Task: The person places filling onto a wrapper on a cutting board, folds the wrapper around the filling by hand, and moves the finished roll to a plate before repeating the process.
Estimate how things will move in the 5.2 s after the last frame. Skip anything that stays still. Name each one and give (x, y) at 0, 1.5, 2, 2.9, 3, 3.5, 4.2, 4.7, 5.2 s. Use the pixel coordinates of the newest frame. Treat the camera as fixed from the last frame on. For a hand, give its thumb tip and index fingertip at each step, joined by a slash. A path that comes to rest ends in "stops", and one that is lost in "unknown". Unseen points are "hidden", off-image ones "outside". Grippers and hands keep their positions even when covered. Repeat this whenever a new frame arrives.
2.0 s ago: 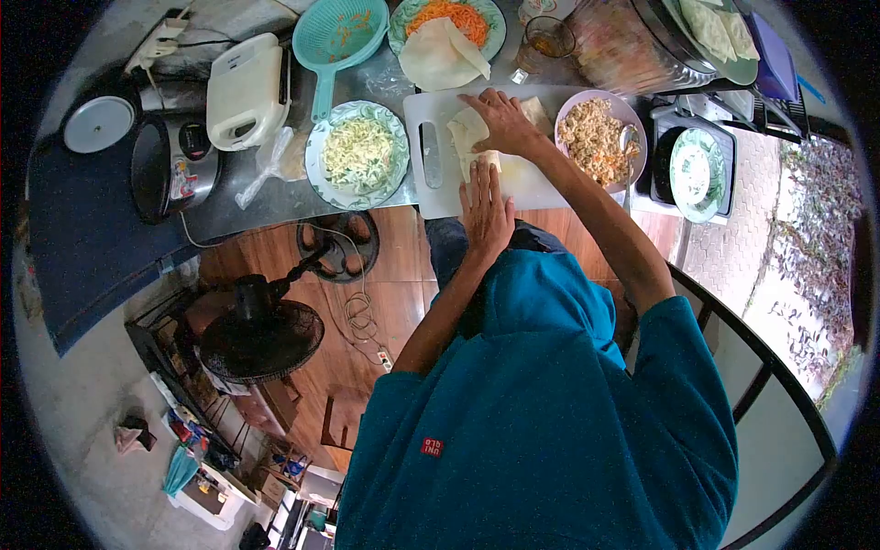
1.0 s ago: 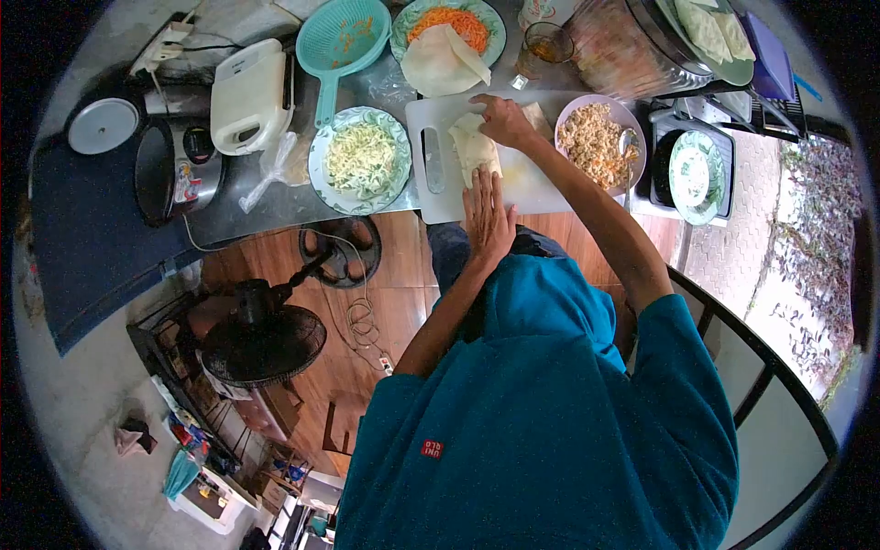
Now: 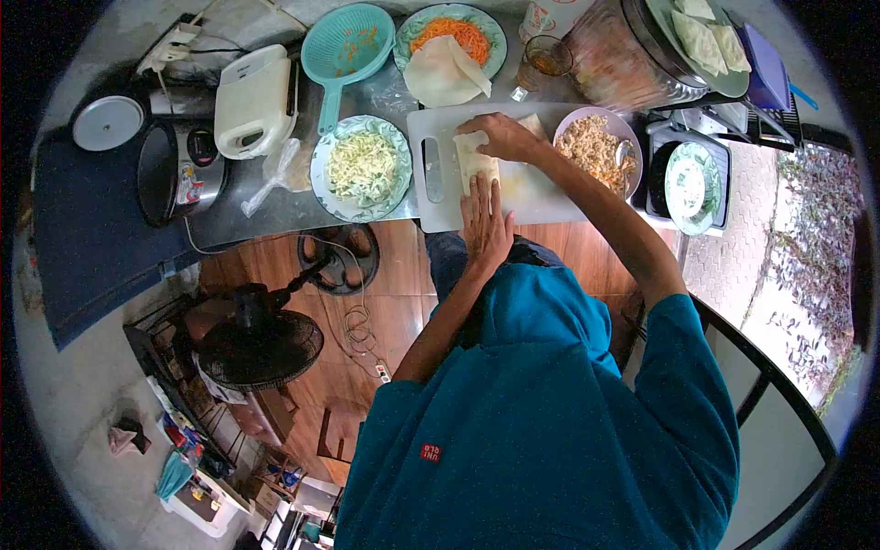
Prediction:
left hand: (512, 214)/(492, 179) (508, 207)/(490, 175) (506, 202)/(488, 170) (509, 209)/(489, 178) (507, 208)/(489, 177) (494, 212)/(484, 182) (475, 180)/(470, 144) (473, 142)/(469, 132) (465, 155)/(465, 139)
right hand: (478, 150)/(458, 130) (475, 154)/(458, 129) (483, 158)/(462, 140) (488, 171)/(468, 152) (490, 174)/(470, 155) (496, 186)/(477, 167) (498, 195)/(484, 170) (501, 175)/(508, 142) (499, 159)/(476, 116)

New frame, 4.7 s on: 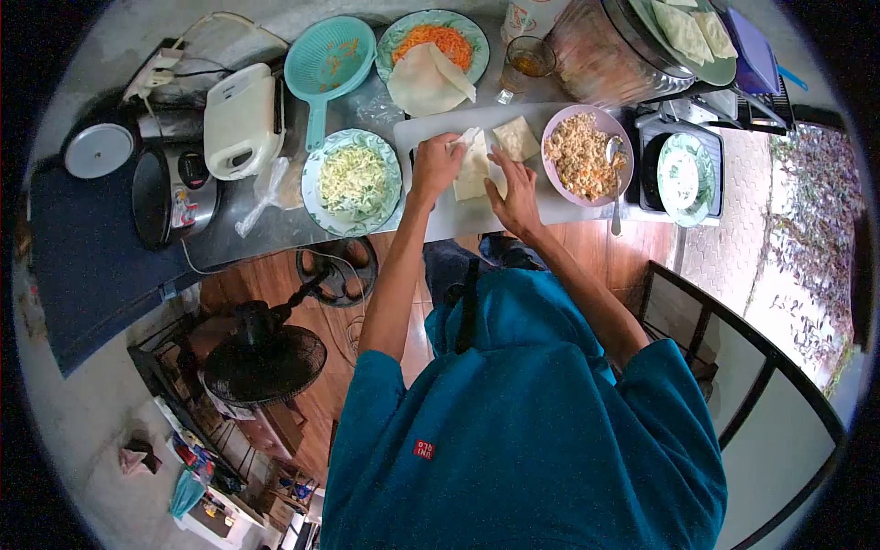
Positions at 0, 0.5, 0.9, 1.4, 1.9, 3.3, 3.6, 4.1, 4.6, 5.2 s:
left hand: (461, 149)/(456, 139) (454, 163)/(453, 147) (449, 157)/(442, 140) (463, 198)/(454, 175) (447, 200)/(449, 186) (477, 174)/(466, 173) (479, 168)/(471, 172) (459, 172)/(454, 173) (436, 174)/(433, 178) (442, 180)/(423, 165)
right hand: (490, 180)/(495, 148) (488, 164)/(462, 123) (484, 155)/(471, 115) (485, 197)/(483, 162) (462, 184)/(476, 146) (515, 175)/(518, 145) (519, 176)/(522, 148) (491, 160)/(495, 159) (484, 152)/(490, 151) (476, 149)/(489, 145)

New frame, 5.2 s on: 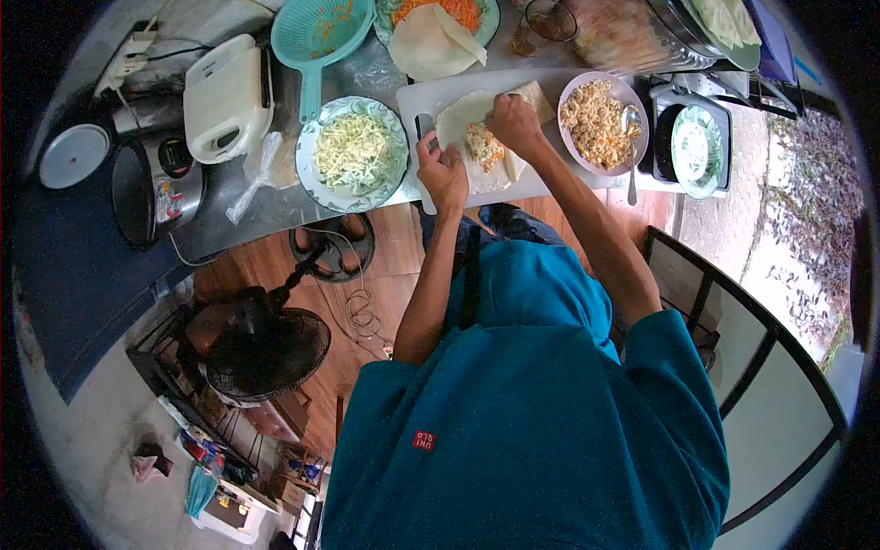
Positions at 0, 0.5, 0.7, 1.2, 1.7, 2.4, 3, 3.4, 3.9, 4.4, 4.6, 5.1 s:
left hand: (453, 148)/(431, 132) (454, 139)/(443, 141) (453, 136)/(441, 136) (451, 134)/(441, 138) (454, 135)/(442, 135) (454, 145)/(446, 149) (456, 144)/(450, 147) (461, 147)/(454, 158) stops
right hand: (487, 114)/(500, 110) (500, 126)/(489, 116) (500, 138)/(487, 126) (496, 144)/(479, 128) (513, 149)/(492, 129) (492, 155)/(467, 134) (492, 162)/(472, 144) (507, 168)/(497, 134) (508, 175)/(504, 138) (508, 192)/(520, 141) (499, 200)/(511, 146) (502, 207)/(517, 153)

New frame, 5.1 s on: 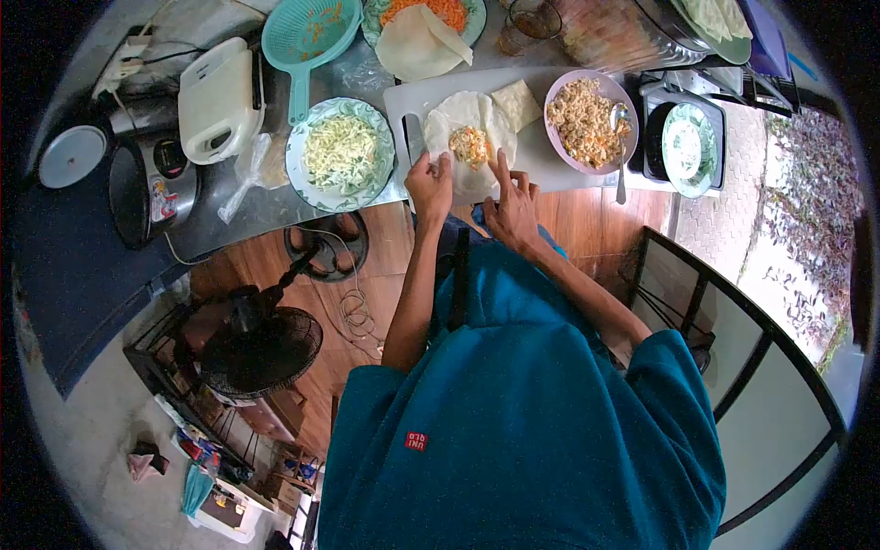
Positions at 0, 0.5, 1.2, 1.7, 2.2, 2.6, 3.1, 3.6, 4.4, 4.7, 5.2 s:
right hand: (488, 206)/(502, 152) (478, 203)/(505, 147) (481, 160)/(472, 137) (489, 157)/(479, 136) (479, 173)/(480, 159) (481, 180)/(483, 165) (483, 170)/(482, 151) (490, 163)/(484, 133) (486, 152)/(472, 135) (475, 149)/(475, 136) (463, 146)/(463, 126)

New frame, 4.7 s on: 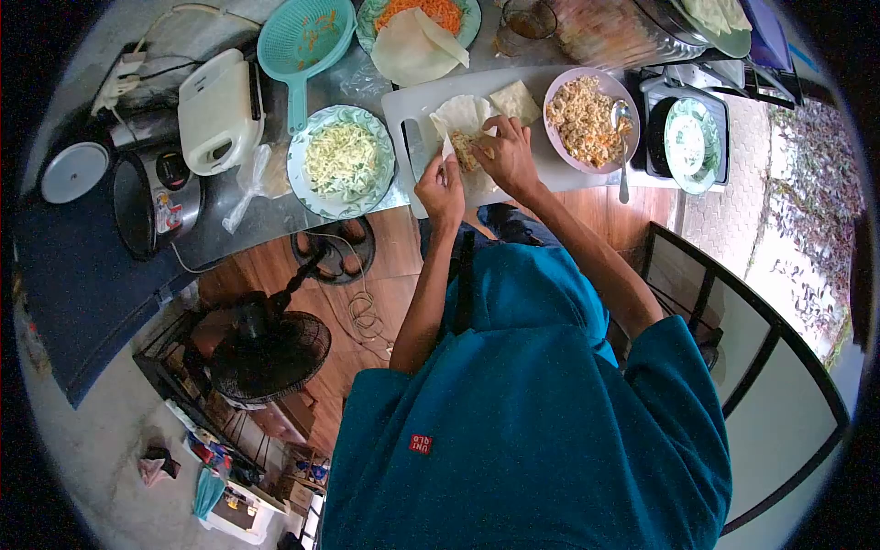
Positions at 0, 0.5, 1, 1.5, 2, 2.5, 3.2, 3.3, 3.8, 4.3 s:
left hand: (452, 156)/(449, 152) (450, 158)/(446, 156) (451, 158)/(448, 155) (451, 157)/(449, 154) (451, 159)/(449, 156) (448, 160)/(443, 157) (446, 168)/(442, 160) (449, 166)/(443, 159) (469, 162)/(466, 154) (451, 159)/(445, 144)
right hand: (475, 152)/(475, 139) (463, 150)/(462, 129) (465, 157)/(463, 136) (480, 156)/(477, 129) (472, 174)/(470, 146) (478, 169)/(475, 153) (468, 162)/(466, 154) (474, 158)/(471, 149) (580, 133)/(583, 122) (590, 130)/(598, 117)

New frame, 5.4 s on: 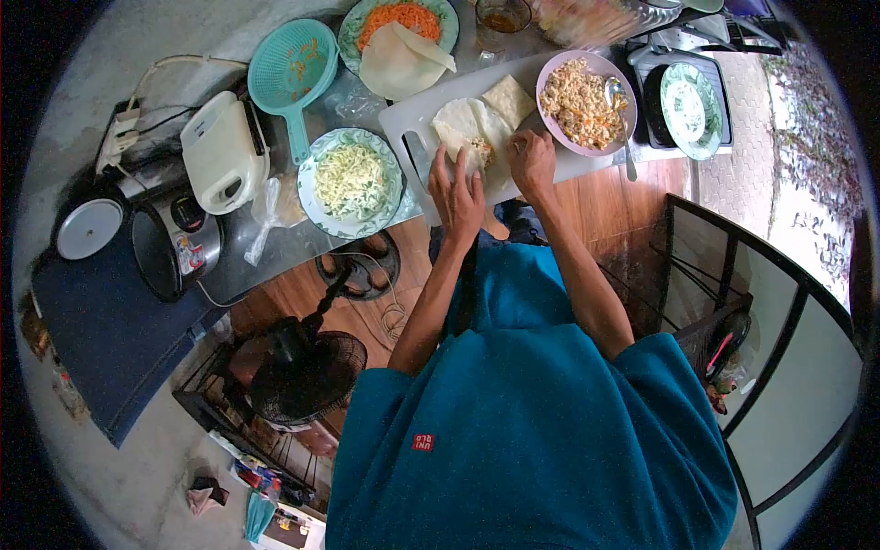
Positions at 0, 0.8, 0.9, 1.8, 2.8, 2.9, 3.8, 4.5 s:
left hand: (476, 173)/(463, 147) (470, 177)/(454, 157) (466, 176)/(454, 156) (456, 176)/(450, 156) (451, 174)/(446, 160) (450, 175)/(444, 159) (467, 189)/(452, 161) (463, 195)/(459, 160)
right hand: (509, 142)/(518, 138) (483, 159)/(482, 133) (475, 164)/(472, 132) (497, 161)/(491, 130) (457, 172)/(446, 139) (457, 172)/(446, 140) (467, 156)/(476, 118) (493, 178)/(502, 144)

